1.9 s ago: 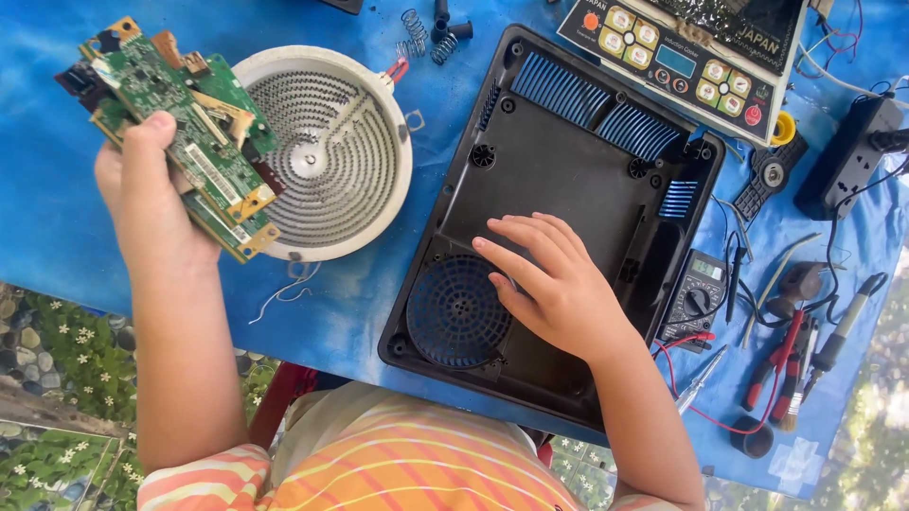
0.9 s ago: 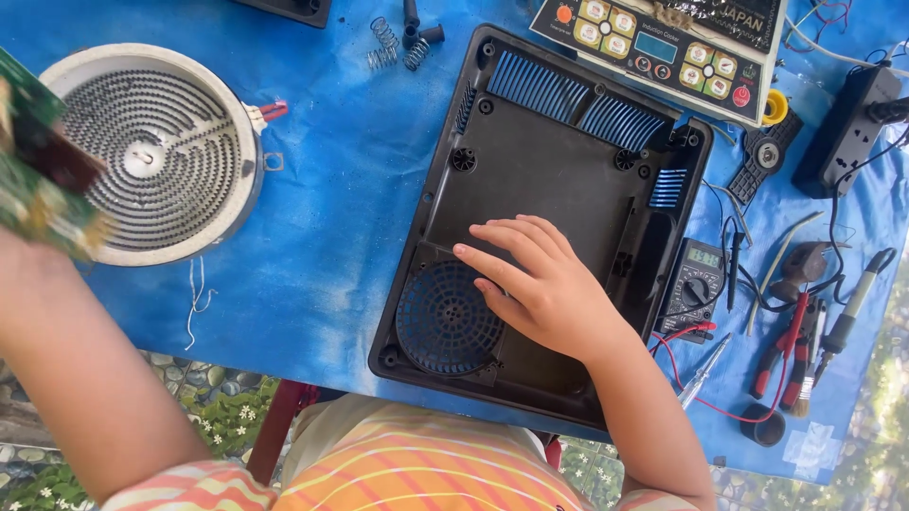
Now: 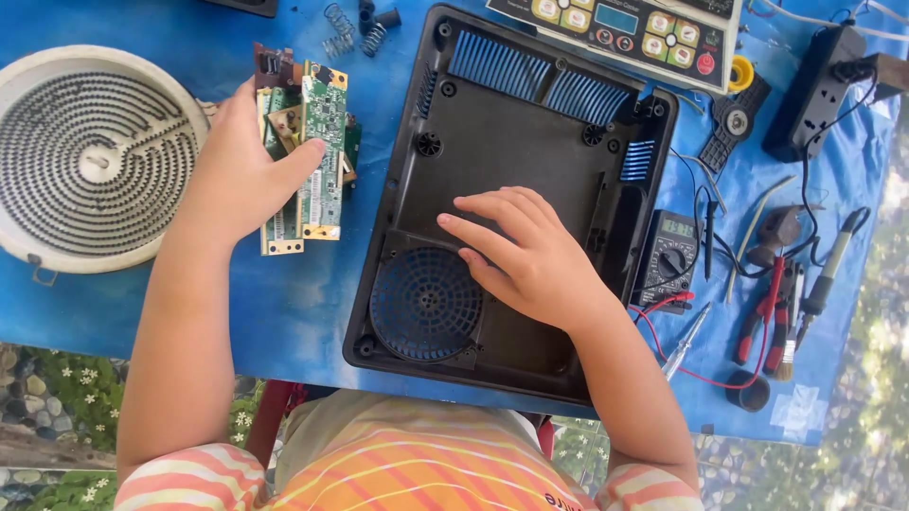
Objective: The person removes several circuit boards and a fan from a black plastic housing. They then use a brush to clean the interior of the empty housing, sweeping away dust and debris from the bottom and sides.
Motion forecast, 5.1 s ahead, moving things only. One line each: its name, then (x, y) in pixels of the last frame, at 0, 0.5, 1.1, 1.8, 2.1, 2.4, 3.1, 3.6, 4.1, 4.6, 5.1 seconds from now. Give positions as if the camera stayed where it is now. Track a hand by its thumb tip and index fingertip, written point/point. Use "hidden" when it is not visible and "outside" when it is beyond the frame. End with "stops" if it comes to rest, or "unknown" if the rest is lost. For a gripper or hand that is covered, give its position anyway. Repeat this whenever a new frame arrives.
small green circuit board: hidden (581, 308) (581, 308) (562, 329) (461, 359) (316, 304) (243, 235) stops
clear tester screwdriver: (685, 342) (685, 342) (685, 342) (685, 342) (685, 342) (685, 342) (685, 342) (697, 345) (723, 339) (702, 324) (702, 324)
left hand: (317, 139)/(260, 79) (320, 159)/(290, 90) (417, 330)/(435, 305) (431, 330)/(446, 314) (445, 364)/(453, 340) (281, 310)/(271, 309) (231, 247)/(224, 241) (238, 257)/(240, 246) (227, 256)/(226, 237) (227, 249)/(227, 231) (214, 247)/(212, 226)
right hand: (465, 247)/(445, 220) (628, 239)/(632, 211) (617, 335)/(611, 320) (573, 340)/(576, 335) (470, 385)/(476, 380) (503, 378)/(509, 366) (706, 373)/(711, 361) (671, 373)/(698, 352) (728, 366)/(738, 352) (817, 454)/(832, 433) unknown

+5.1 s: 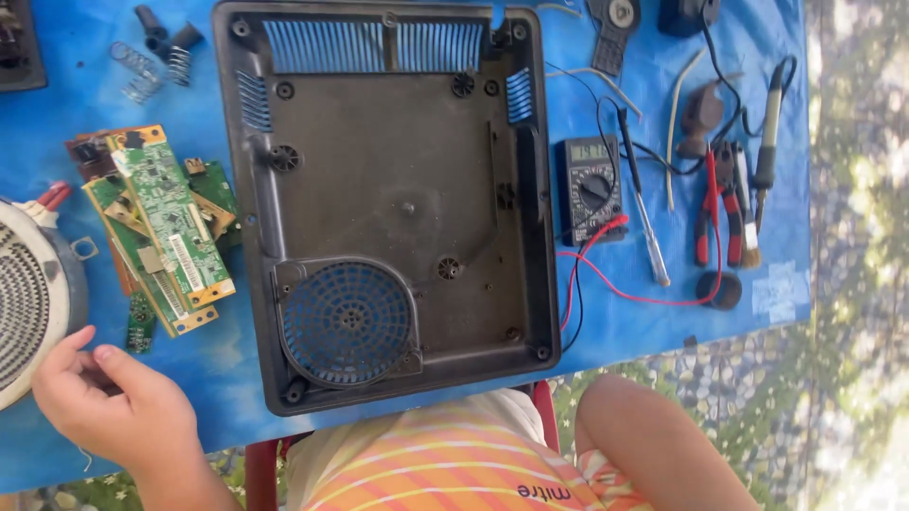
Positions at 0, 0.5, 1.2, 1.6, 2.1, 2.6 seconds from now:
left hand: (101, 353)/(92, 333) (97, 364)/(86, 343) (306, 392)/(301, 369) (300, 385)/(298, 362) stops

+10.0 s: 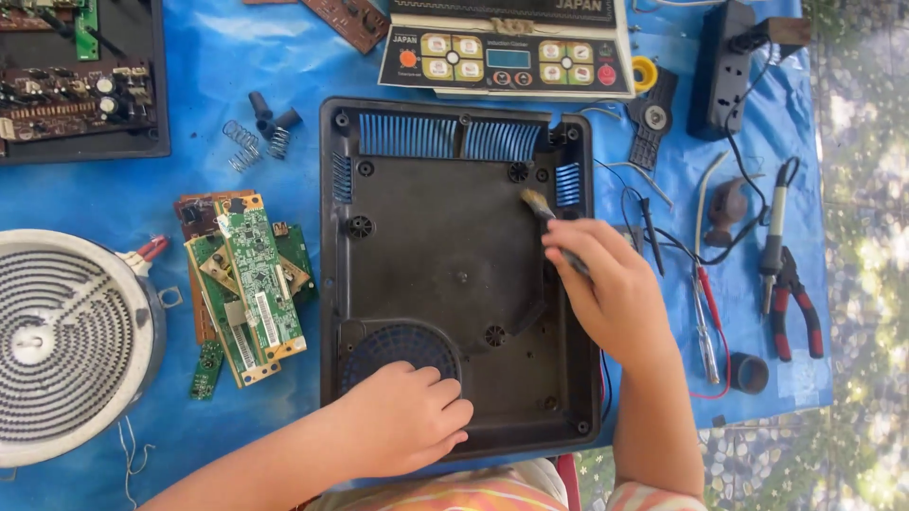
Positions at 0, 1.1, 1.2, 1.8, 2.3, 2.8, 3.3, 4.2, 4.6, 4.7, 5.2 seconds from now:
small black-handled paintbrush: (557, 231) (543, 312) (548, 272) (524, 305) (498, 299) (502, 323) (434, 331) (413, 268) (405, 265) (421, 265) (417, 165)
left hand: (463, 436)/(442, 419) (457, 431)/(422, 431) (457, 432)/(419, 432) (456, 433)/(415, 435) (458, 433)/(417, 436) (459, 433)/(414, 441) (463, 432)/(425, 440) (461, 428)/(420, 437) stops
right hand: (559, 253)/(549, 241) (561, 292)/(552, 287) (554, 291)/(548, 291) (532, 324)/(533, 322) (511, 334)/(495, 333) (520, 344)/(504, 346) (450, 338)/(416, 318) (438, 316)/(413, 315) (443, 294)/(410, 295) (454, 292)/(430, 286) (443, 216)/(407, 212)

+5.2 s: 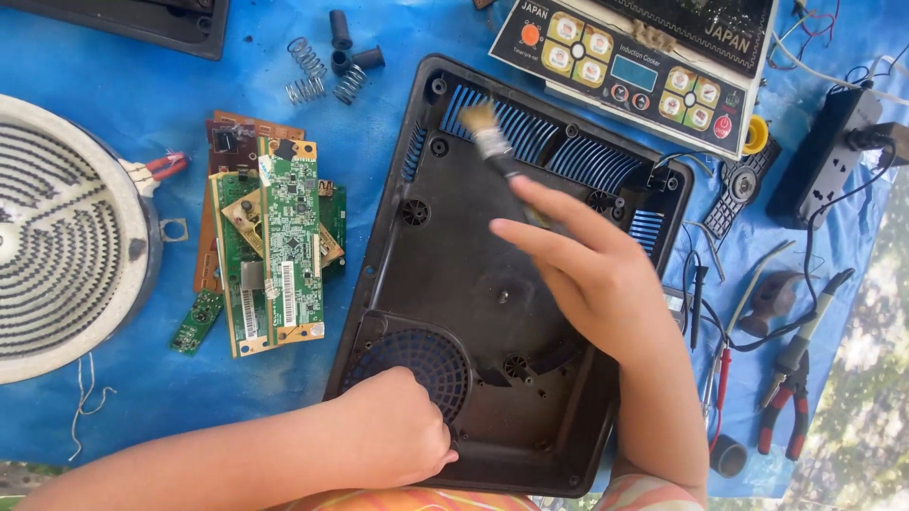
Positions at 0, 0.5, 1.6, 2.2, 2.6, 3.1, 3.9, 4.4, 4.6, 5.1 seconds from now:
small black-handled paintbrush: (511, 173) (486, 182) (541, 221) (666, 209) (639, 218) (599, 246) (490, 301) (488, 336) (503, 329) (524, 340)
right hand: (535, 250)/(498, 235) (528, 263)/(494, 255) (562, 258)/(552, 231) (686, 219)/(671, 204) (645, 234)/(631, 220) (600, 276)/(592, 266) (514, 364)/(495, 347) (521, 354)/(503, 346) (530, 342)/(513, 338) (527, 346)/(523, 347)

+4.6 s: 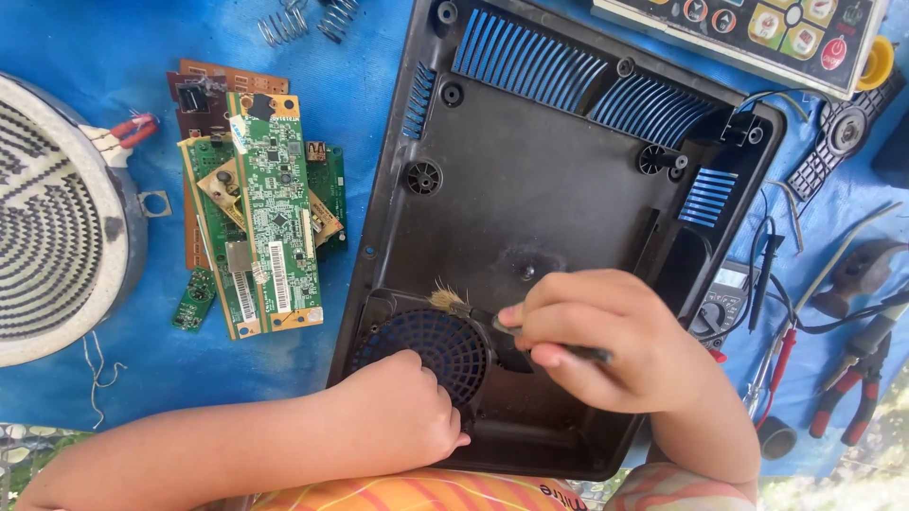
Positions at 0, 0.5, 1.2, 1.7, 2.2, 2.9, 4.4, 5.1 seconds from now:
small black-handled paintbrush: (518, 329) (544, 343) (586, 444) (552, 455) (595, 486) (694, 479) (644, 409) (584, 440)
left hand: (467, 438)/(426, 427) (466, 437)/(421, 428) (454, 408)/(414, 417) (468, 398)/(413, 410) (471, 405)/(433, 395) (471, 403)/(431, 397) (466, 397)/(421, 401) (466, 398)/(421, 403)
right hand: (551, 351)/(531, 338) (547, 354)/(543, 350) outside/(594, 498) outside outside/(615, 502) outside/(646, 501) (640, 402)/(620, 397) (581, 449)/(549, 438)

